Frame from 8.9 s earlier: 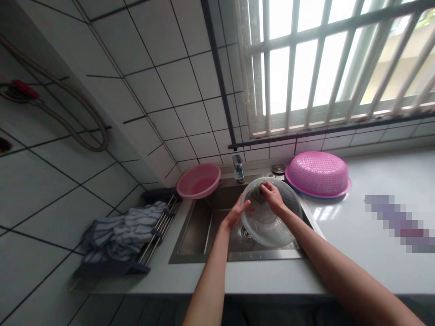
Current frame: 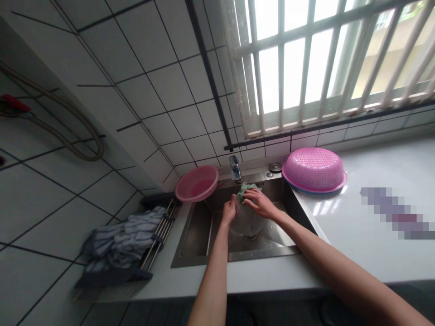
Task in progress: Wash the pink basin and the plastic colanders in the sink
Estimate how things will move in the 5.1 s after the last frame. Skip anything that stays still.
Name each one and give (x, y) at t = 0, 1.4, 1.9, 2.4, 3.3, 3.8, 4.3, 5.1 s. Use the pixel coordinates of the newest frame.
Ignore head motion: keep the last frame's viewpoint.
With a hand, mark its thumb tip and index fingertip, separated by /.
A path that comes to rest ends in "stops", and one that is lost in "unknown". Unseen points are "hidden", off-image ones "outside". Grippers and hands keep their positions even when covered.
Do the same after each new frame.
left hand: (235, 193)/(238, 207) (226, 194)/(230, 205) (238, 197)/(239, 204) (226, 195)/(231, 205) (234, 199)/(237, 201) (229, 196)/(233, 205) (224, 193)/(233, 204) (236, 196)/(237, 202)
right hand: (245, 202)/(241, 198) (241, 210)/(238, 199) (249, 198)/(245, 193) (248, 200)/(242, 195) (244, 207)/(242, 197) (247, 202)/(243, 195) (248, 200)/(244, 195) (253, 204)/(239, 201)

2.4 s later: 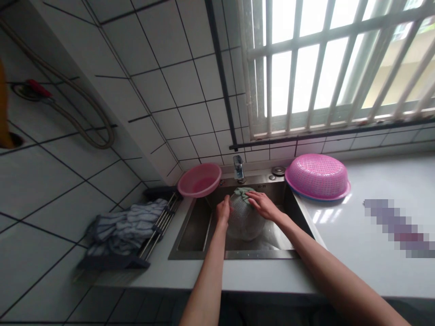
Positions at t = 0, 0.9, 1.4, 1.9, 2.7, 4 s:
left hand: (228, 194)/(232, 204) (236, 198)/(238, 200) (231, 194)/(234, 204) (226, 192)/(234, 203) (238, 196)/(238, 202) (232, 194)/(233, 206)

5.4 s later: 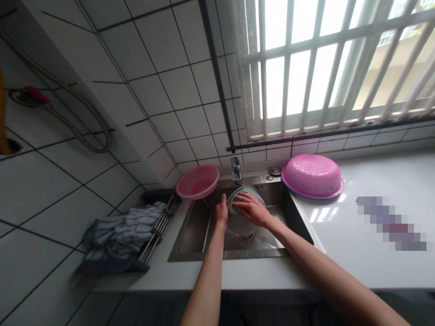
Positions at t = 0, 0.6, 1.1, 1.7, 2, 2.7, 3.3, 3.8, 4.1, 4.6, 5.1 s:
light green dishcloth: (239, 198) (240, 195) (243, 195) (241, 195) (258, 190) (239, 199) (243, 195) (243, 196) (241, 197) (249, 193) (242, 197)
left hand: (224, 193)/(230, 205) (229, 195)/(231, 208) (231, 195)/(233, 206) (231, 195)/(232, 207) (234, 196)/(235, 208) (227, 194)/(231, 209) (223, 193)/(233, 202) unknown
right hand: (241, 209)/(233, 203) (247, 200)/(242, 195) (240, 208)/(232, 205) (246, 201)/(241, 196) (261, 191)/(259, 188) (242, 207)/(238, 200) (239, 210)/(233, 205) (241, 213)/(233, 209) (246, 205)/(240, 200) (255, 195)/(251, 189) (247, 202)/(244, 195)

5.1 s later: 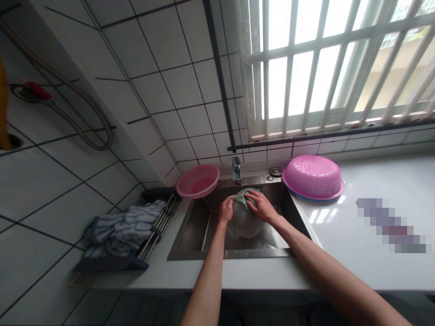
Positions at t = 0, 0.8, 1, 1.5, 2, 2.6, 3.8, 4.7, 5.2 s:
light green dishcloth: (243, 197) (241, 197) (245, 195) (243, 197) (247, 195) (244, 199) (254, 194) (241, 199) (241, 201)
left hand: (233, 197)/(237, 200) (229, 194)/(232, 204) (229, 193)/(231, 206) (231, 194)/(233, 207) (239, 196)/(242, 203) (232, 194)/(235, 204) (242, 200)/(244, 206) (229, 194)/(232, 205) (234, 195)/(237, 206)
right hand: (248, 202)/(244, 195) (240, 211)/(234, 206) (249, 200)/(245, 193) (249, 202)/(244, 195) (247, 203)/(240, 197) (238, 217)/(230, 212) (256, 195)/(253, 189) (242, 213)/(236, 209) (243, 209)/(238, 205)

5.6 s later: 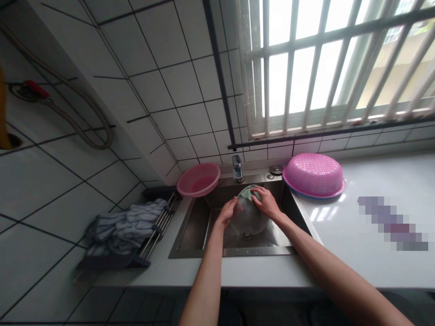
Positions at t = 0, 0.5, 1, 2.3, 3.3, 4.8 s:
translucent white plastic colander: (251, 212) (242, 217) (244, 215) (245, 215) (247, 213) (254, 211)
light green dishcloth: (249, 193) (239, 202) (243, 196) (242, 195) (248, 196) (254, 192)
left hand: (238, 195)/(240, 203) (231, 193)/(233, 205) (229, 191)/(235, 204) (232, 192)/(233, 205) (233, 192)/(235, 204) (243, 202)/(246, 203)
right hand: (252, 196)/(250, 191) (241, 208)/(236, 201) (241, 210)/(234, 205) (242, 208)/(237, 205) (250, 198)/(249, 194) (256, 194)/(252, 189)

